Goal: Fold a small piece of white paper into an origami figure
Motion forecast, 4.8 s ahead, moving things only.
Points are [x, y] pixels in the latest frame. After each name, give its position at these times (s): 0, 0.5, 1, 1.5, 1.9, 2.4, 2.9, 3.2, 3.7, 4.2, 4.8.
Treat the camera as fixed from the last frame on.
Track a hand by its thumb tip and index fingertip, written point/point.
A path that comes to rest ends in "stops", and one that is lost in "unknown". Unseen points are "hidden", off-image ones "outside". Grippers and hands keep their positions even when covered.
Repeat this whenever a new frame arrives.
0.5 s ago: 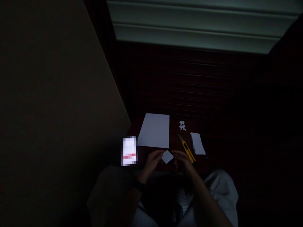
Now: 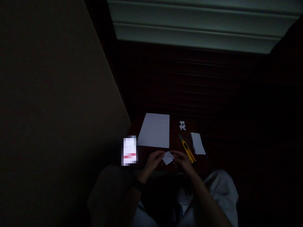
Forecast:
left hand: [164, 154]/[167, 153] [166, 158]/[168, 155] [167, 160]/[168, 155] [166, 161]/[168, 156] [164, 161]/[167, 157] [165, 160]/[167, 156] [167, 161]/[168, 156] [168, 162]/[168, 157] [168, 163]/[168, 160] stops
right hand: [174, 158]/[171, 151] [173, 161]/[170, 156] [171, 160]/[170, 158] [170, 161]/[169, 159] [170, 163]/[168, 161] [170, 159]/[169, 159] [171, 158]/[171, 159] [170, 160]/[170, 159] [171, 163]/[170, 162] stops

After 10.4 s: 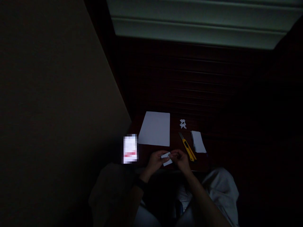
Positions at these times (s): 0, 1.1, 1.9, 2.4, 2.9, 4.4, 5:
small folded white paper: [167, 159] [168, 165] stops
right hand: [171, 155]/[172, 153] [171, 159]/[173, 156] [168, 162]/[171, 157] [170, 163]/[172, 159] [171, 162]/[173, 159] [173, 161]/[173, 163] [173, 161]/[173, 162]

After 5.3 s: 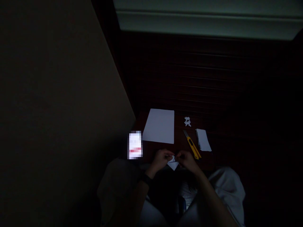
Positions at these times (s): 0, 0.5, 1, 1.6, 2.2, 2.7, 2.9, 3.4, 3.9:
small folded white paper: [173, 163] [173, 163] [174, 164] [174, 164] [176, 165] [178, 167] [178, 167] [182, 164] [182, 165]
left hand: [172, 158]/[174, 155] [173, 156]/[175, 156] [174, 156]/[175, 157] [176, 155]/[176, 156] [178, 157]/[179, 158] [180, 163]/[179, 158] [180, 161]/[179, 158] stops
right hand: [177, 158]/[177, 159] [177, 158]/[177, 160] [176, 158]/[177, 160] [174, 162]/[176, 157] [177, 164]/[179, 157] [178, 166]/[180, 157] [179, 165]/[180, 158] [183, 159]/[183, 157] [182, 160]/[183, 158]

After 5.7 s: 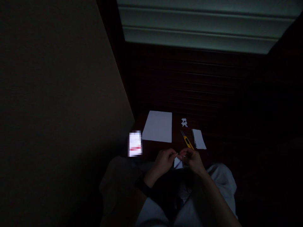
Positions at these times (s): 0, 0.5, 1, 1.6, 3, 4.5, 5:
small folded white paper: [178, 162] [179, 161] [179, 161] [178, 164] [175, 160] [174, 156] [174, 156]
left hand: [177, 154]/[179, 157] [177, 155]/[180, 155] [176, 154]/[178, 157] [177, 155]/[176, 159] [176, 157]/[176, 155] [175, 153]/[175, 152] [175, 154]/[175, 152]

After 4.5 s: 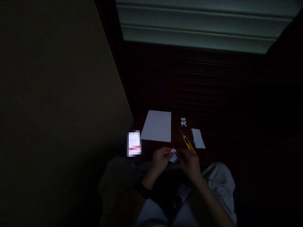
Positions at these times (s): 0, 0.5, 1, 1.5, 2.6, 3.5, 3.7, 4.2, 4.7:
small folded white paper: [173, 156] [173, 156] [174, 157] [174, 158] [174, 159] [174, 163] [174, 164] [173, 161] [175, 162]
right hand: [180, 154]/[176, 151] [180, 154]/[176, 152] [180, 152]/[177, 152] [181, 153]/[177, 153] [175, 159]/[176, 150] stops

